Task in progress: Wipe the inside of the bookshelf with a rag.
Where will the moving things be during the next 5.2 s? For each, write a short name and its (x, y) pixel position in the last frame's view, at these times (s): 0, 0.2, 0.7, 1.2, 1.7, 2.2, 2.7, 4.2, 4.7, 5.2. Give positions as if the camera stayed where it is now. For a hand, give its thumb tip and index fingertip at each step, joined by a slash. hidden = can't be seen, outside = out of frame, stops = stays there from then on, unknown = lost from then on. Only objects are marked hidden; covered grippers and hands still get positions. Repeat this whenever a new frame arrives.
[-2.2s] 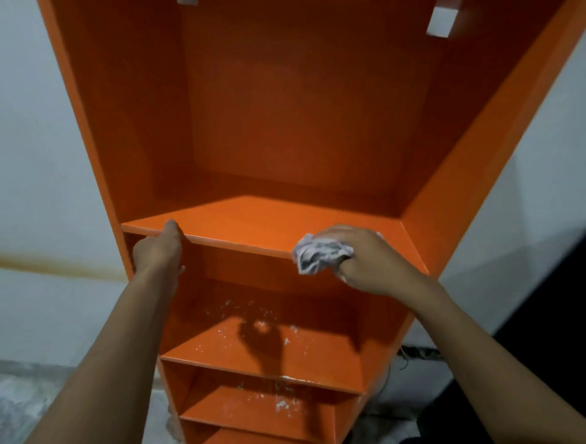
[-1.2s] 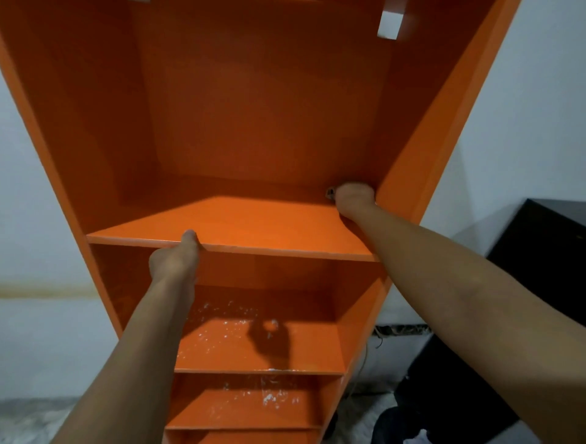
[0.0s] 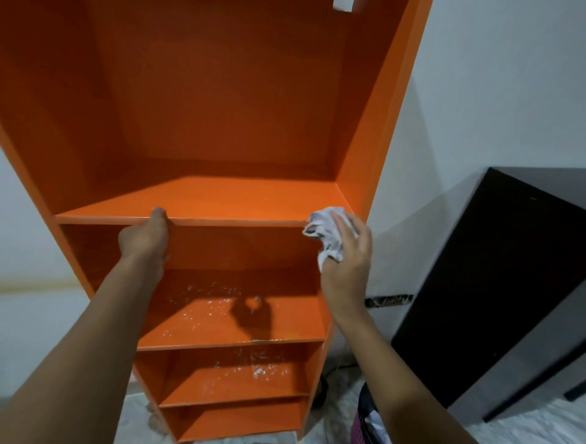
crumpled white-grey rag: (328, 232) (333, 223) (189, 231) (64, 263) (82, 185) (58, 203) (82, 225) (185, 296) (198, 273) (166, 283)
left hand: (162, 208)/(161, 221) (154, 206)/(124, 229) (27, 201)/(56, 206) outside/(45, 206) (19, 186)/(50, 201) (2, 183)/(53, 207) outside/(51, 207) (87, 269)/(89, 263) (110, 315)/(116, 310) (113, 321)/(119, 315)
right hand: (338, 256)/(336, 213) (337, 249)/(354, 211) (197, 254)/(201, 207) (97, 279)/(58, 236) (114, 186)/(101, 186) (93, 213)/(42, 192) (74, 237)/(48, 215) (197, 295)/(172, 288) (189, 263)/(185, 256) (171, 287)/(162, 275)

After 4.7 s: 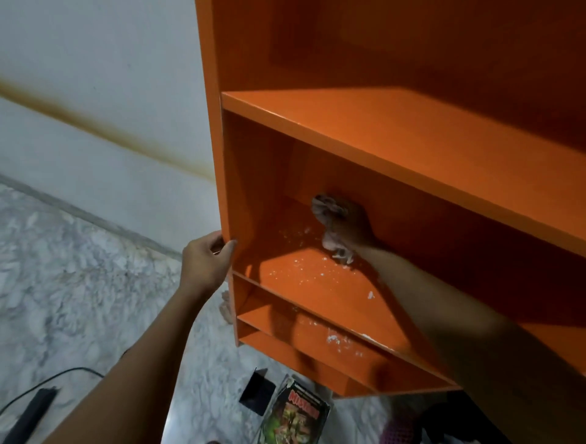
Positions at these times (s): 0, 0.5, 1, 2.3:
crumpled white-grey rag: (331, 224) (286, 213) (246, 329) (313, 327)
left hand: (233, 236)/(239, 233) (233, 242)/(239, 236) (235, 248)/(239, 242) (267, 279)/(270, 288)
right hand: (326, 208)/(323, 196) (289, 220)/(285, 202) (270, 334)/(235, 311) (327, 316)/(309, 298)

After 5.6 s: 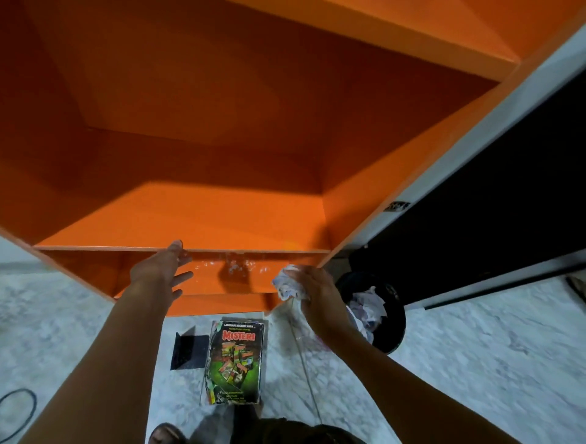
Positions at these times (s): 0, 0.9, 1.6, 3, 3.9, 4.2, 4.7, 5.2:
crumpled white-grey rag: (291, 284) (299, 215) (276, 258) (4, 291) outside (91, 306) (177, 237) (144, 232)
left hand: (181, 240)/(186, 248) (182, 241)/(186, 248) (71, 246)/(0, 250) outside/(1, 220) outside/(13, 231) (22, 252)/(48, 248) (99, 276)/(97, 269) (99, 279)/(100, 276)
right hand: (307, 287)/(290, 269) (308, 225)/(302, 204) (286, 244)/(299, 239) (36, 299)/(17, 262) (17, 262)/outside (93, 301)/(81, 299) (178, 233)/(169, 226) (144, 237)/(147, 221)

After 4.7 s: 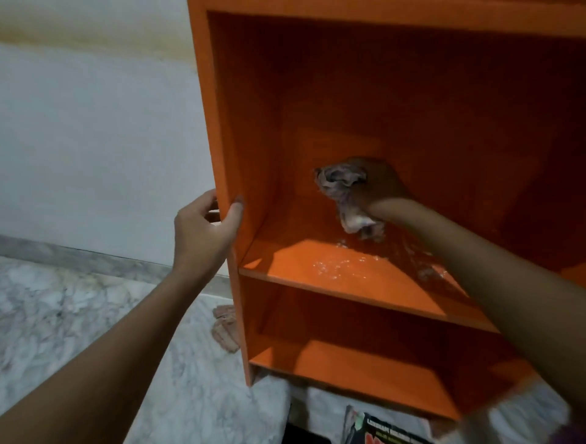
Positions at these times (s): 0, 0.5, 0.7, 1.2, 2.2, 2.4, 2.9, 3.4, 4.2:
crumpled white-grey rag: (344, 192) (292, 202) (273, 211) (238, 281) (364, 194) (344, 198) (318, 239) (366, 240) (361, 264)
left hand: (242, 195)/(242, 187) (241, 198)/(244, 193) (240, 199)/(243, 195) (238, 201)/(244, 210) (260, 235)/(214, 230) (259, 263)/(240, 279) (259, 262)/(258, 266) (270, 263)/(270, 269) (281, 267)/(284, 272)
right hand: (350, 183)/(338, 173) (293, 202)/(297, 190) (268, 217)/(270, 210) (254, 286)/(225, 271) (371, 196)/(361, 183) (351, 207)/(343, 191) (325, 248)/(313, 235) (376, 244)/(353, 227) (369, 275)/(357, 259)

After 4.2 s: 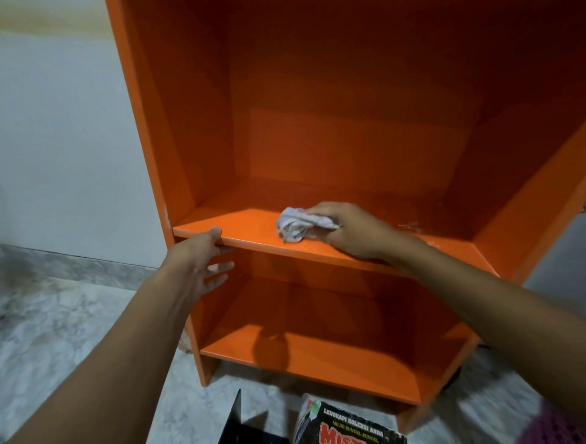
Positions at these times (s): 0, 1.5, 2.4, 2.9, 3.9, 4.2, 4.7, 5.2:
crumpled white-grey rag: (300, 223) (236, 173) (232, 184) (222, 249) (258, 305) (375, 164) (345, 194) (347, 225)
left hand: (219, 228)/(225, 237) (167, 187)/(164, 191) (171, 186)/(161, 188) (181, 211)/(154, 215) (207, 223)/(215, 240) (259, 234)/(265, 247) (264, 236)/(269, 247) (278, 238)/(284, 252)
right hand: (308, 234)/(298, 219) (234, 177)/(236, 179) (232, 186)/(231, 185) (239, 254)/(207, 239) (282, 286)/(251, 276) (377, 164)/(371, 159) (346, 198)/(342, 193) (357, 227)/(337, 210)

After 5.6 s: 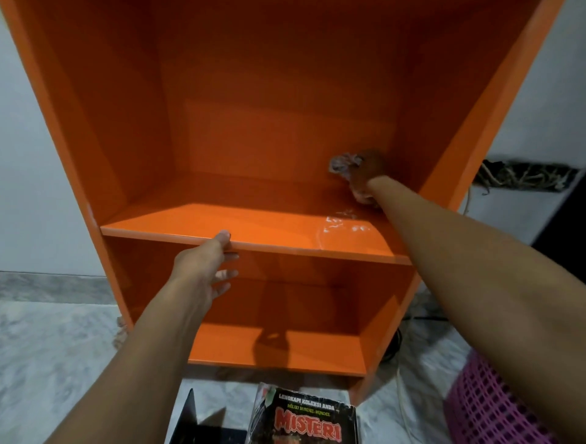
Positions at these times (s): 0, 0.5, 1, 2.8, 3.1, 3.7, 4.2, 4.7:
crumpled white-grey rag: (347, 168) (292, 228) (351, 165) hidden (392, 222) (371, 206) (264, 260) (386, 253)
left hand: (227, 230)/(233, 243) (228, 230)/(234, 242) (228, 230)/(234, 244) (226, 231)/(234, 246) (228, 231)/(236, 244) (231, 230)/(234, 243) (226, 230)/(229, 243) (170, 226)/(84, 228)
right hand: (347, 168)/(351, 161) (306, 239)/(292, 223) (363, 174)/(351, 162) unknown

